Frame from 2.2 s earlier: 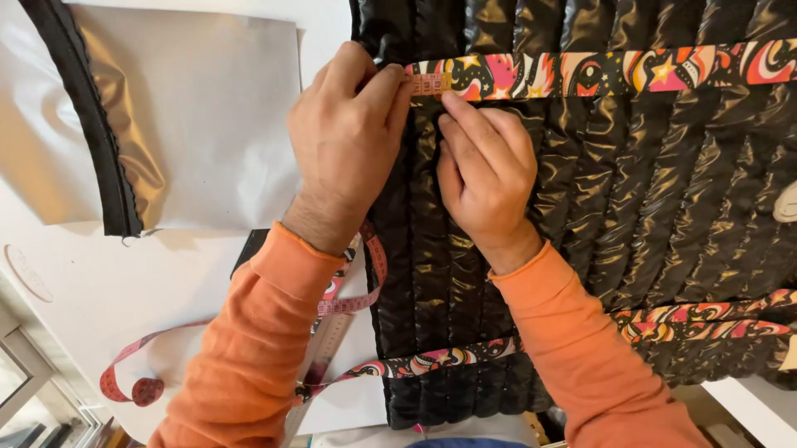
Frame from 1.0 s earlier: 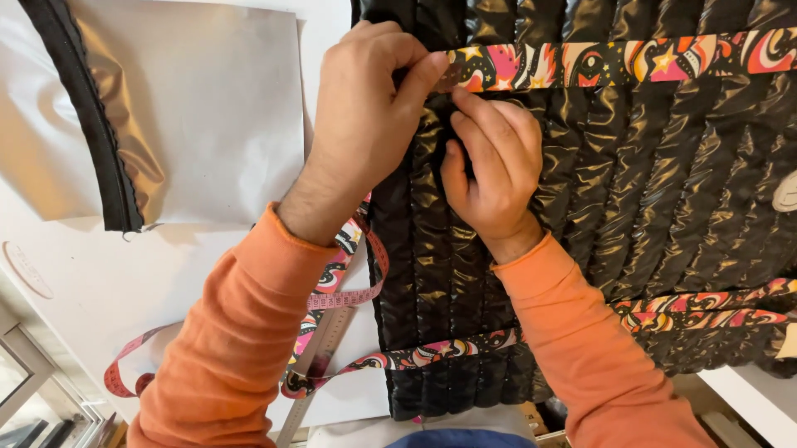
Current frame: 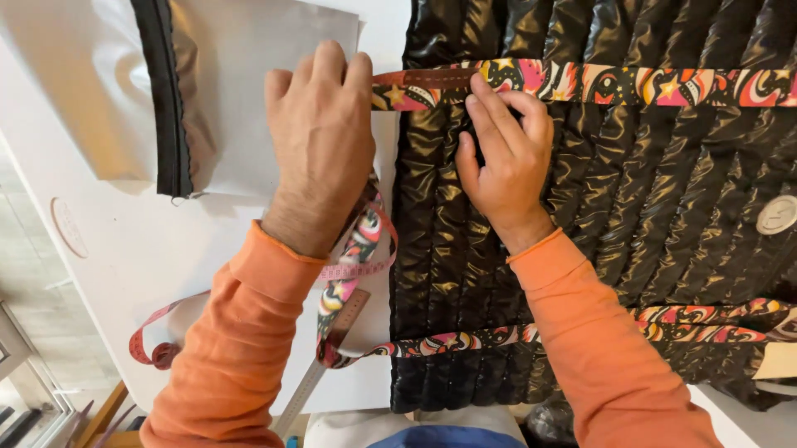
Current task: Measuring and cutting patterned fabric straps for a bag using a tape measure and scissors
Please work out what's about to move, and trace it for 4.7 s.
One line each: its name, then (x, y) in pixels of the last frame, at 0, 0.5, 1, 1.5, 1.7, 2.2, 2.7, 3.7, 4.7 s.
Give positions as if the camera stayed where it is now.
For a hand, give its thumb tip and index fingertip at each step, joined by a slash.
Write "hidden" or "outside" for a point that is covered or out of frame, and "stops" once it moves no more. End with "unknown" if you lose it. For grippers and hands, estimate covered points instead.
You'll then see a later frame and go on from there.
pink tape measure: (367, 266) (273, 117) (197, 172) (183, 159) (186, 163) (204, 182) (235, 167) (201, 201) (212, 207)
colorful patterned fabric strap: (355, 249) (260, 234) (178, 204) (174, 240) (174, 240) (174, 240) (186, 188) (158, 239) (222, 296)
left hand: (324, 107)/(349, 95) (241, 166)/(250, 129) (185, 208)/(175, 172) (120, 160)/(142, 195) (125, 179)/(138, 193) (108, 214)/(80, 207) (175, 187)/(193, 192) (189, 237)/(174, 232) (291, 310)/(262, 292)
right hand: (465, 127)/(468, 98) (463, 129)/(464, 94) (456, 130)/(458, 98) (461, 127)/(458, 93) (460, 127)/(456, 92) (457, 129)/(455, 97) (453, 134)/(452, 101) (450, 134)/(446, 102) (455, 141)/(439, 115)

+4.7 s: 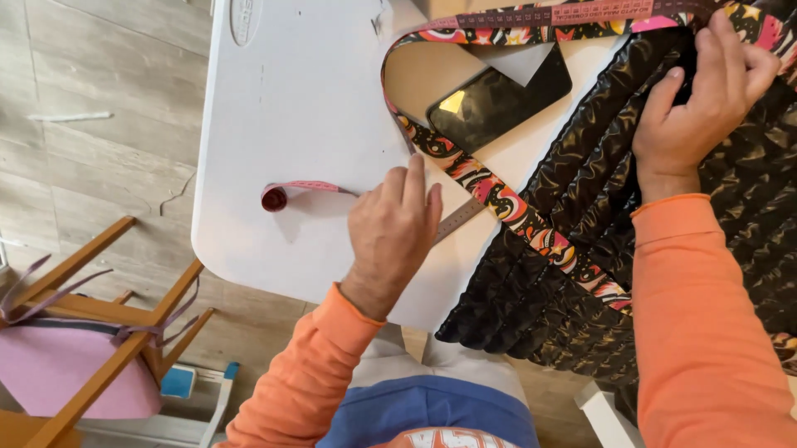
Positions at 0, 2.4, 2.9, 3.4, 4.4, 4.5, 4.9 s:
pink tape measure: (405, 44) (452, 159) (448, 152) (449, 148) (494, 194) (498, 197) (502, 195)
colorful patterned fabric strap: (417, 131) (469, 158) stops
left hand: (437, 185)/(419, 155) (478, 195)/(477, 190) (485, 190)/(472, 188) (481, 185)/(475, 181) (474, 195)/(485, 177) (480, 196)/(486, 178) (479, 190)/(486, 180)

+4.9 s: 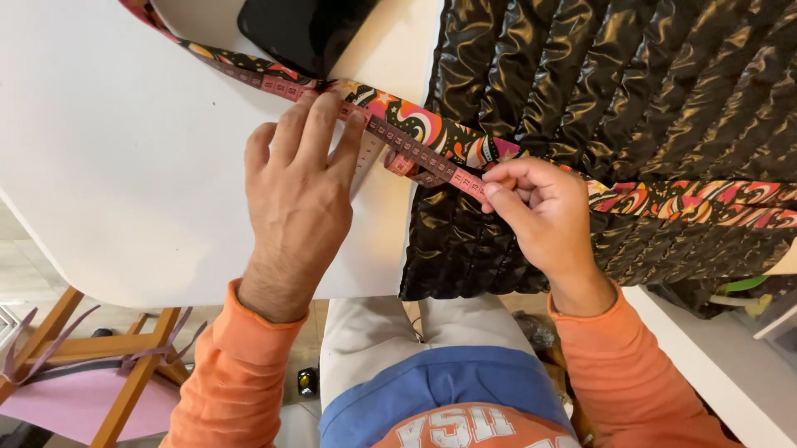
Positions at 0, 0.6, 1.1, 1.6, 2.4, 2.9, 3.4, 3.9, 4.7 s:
pink tape measure: (386, 132) (400, 137) (405, 142) (411, 138) (405, 131) (409, 126) (368, 110) (397, 119) (409, 130)
colorful patterned fabric strap: (355, 93) (355, 93) (355, 93) (355, 93) (355, 93) (355, 93) (355, 93) (343, 103) (333, 107)
left hand: (341, 138)/(351, 120) (347, 138)/(364, 119) (353, 139)/(366, 118) (362, 137)/(367, 119) (455, 145)/(370, 113) (456, 132)/(387, 129) (493, 130)/(498, 128) (495, 136)/(493, 140) (485, 155)/(476, 170)
right hand: (486, 186)/(484, 179) (502, 200)/(503, 194) (505, 208)/(507, 198) (519, 182)/(523, 179) (511, 159)/(515, 166) (511, 156)/(513, 164) (512, 156)/(514, 165) (485, 274)/(490, 255) (571, 261)/(568, 250)

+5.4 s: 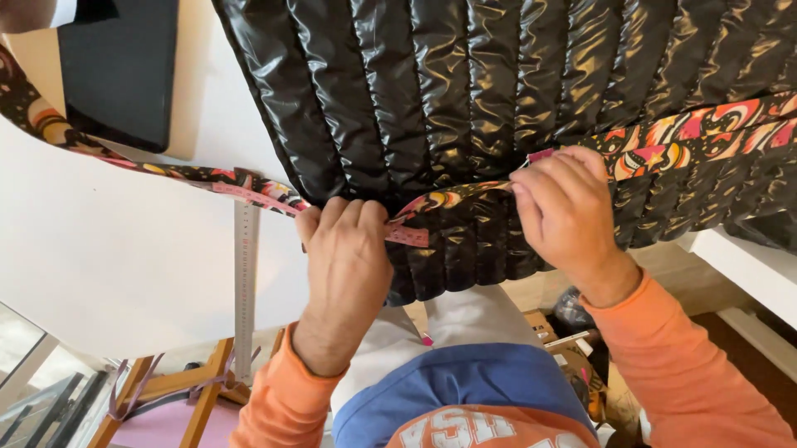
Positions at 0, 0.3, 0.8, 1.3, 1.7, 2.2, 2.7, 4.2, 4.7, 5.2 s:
pink tape measure: (280, 207) (288, 202) (275, 202) (274, 199) (275, 200) (270, 197) (263, 200) (326, 204) (293, 192) (223, 181)
colorful patterned fabric strap: (255, 184) (257, 181) (247, 182) (248, 181) (250, 183) (248, 182) (231, 186) (246, 184) (226, 164) (194, 162)
left hand: (391, 223)/(377, 229) (408, 194)/(399, 200) (401, 200)/(383, 203) (400, 194)/(379, 198) (397, 198)/(379, 195) (394, 198)/(379, 189) (393, 185)/(381, 190) unknown
right hand: (515, 182)/(513, 178) (551, 161)/(554, 158) (450, 244)/(454, 224) (417, 216)/(418, 206) (417, 219)/(428, 203) (423, 203)/(434, 184) (393, 195)/(385, 162) (385, 194)/(392, 175) (387, 189)/(391, 171) (383, 187)/(389, 171)

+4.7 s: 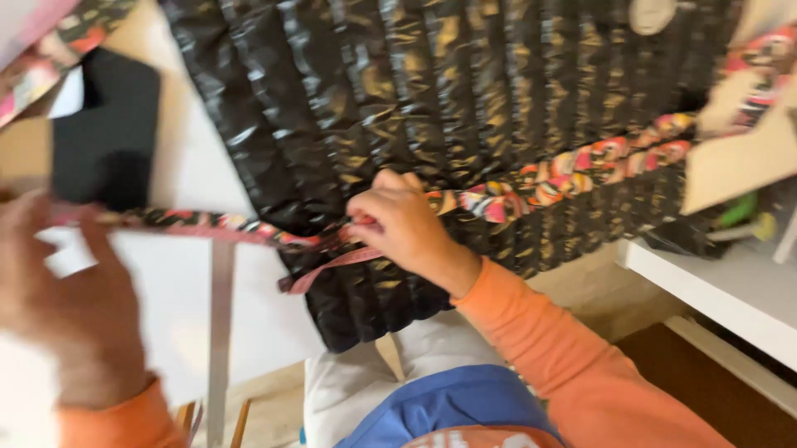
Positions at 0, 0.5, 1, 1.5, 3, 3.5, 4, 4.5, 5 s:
pink tape measure: (268, 239) (213, 232) (192, 241) (231, 252) (290, 258) (363, 230) (329, 236) (352, 239) (293, 259)
colorful patterned fabric strap: (205, 220) (185, 218) (177, 224) (187, 229) (233, 238) stops
left hand: (100, 210)/(79, 194) (267, 264)/(279, 243) (290, 236)/(273, 239) (335, 261)/(334, 247) (395, 269)/(376, 244) (403, 273)/(377, 243) (355, 269)/(342, 234) (386, 269)/(360, 239) (380, 271)/(370, 245)

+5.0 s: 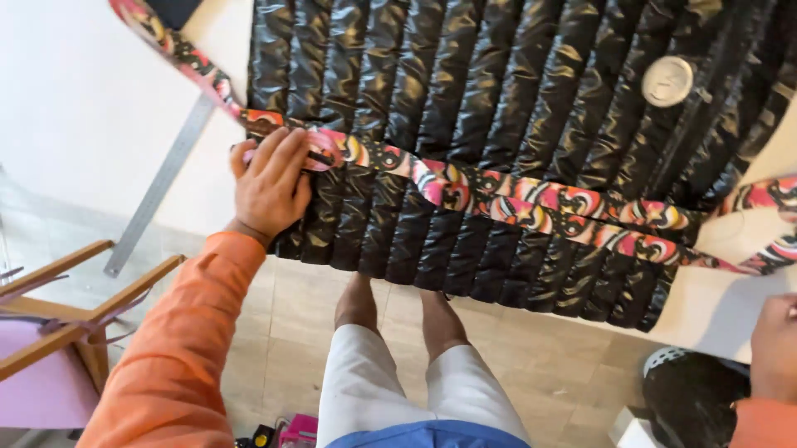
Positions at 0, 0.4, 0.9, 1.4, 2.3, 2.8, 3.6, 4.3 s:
pink tape measure: (247, 122) (235, 116) (244, 115) (248, 119) (229, 113) (95, 112) (134, 99) (134, 99)
colorful patterned fabric strap: (218, 87) (218, 87) (218, 87) (218, 87) (218, 87) (218, 87) (259, 96) (261, 108)
small sewing pin: hidden hidden (323, 146) (308, 125) hidden hidden hidden hidden
left hand: (305, 168)/(309, 142) (290, 168)/(293, 137) (266, 150)/(268, 120) (257, 139)/(268, 122) (238, 126)/(249, 132) (109, 97)/(38, 86) (282, 120)/(257, 121) (275, 117)/(262, 109)

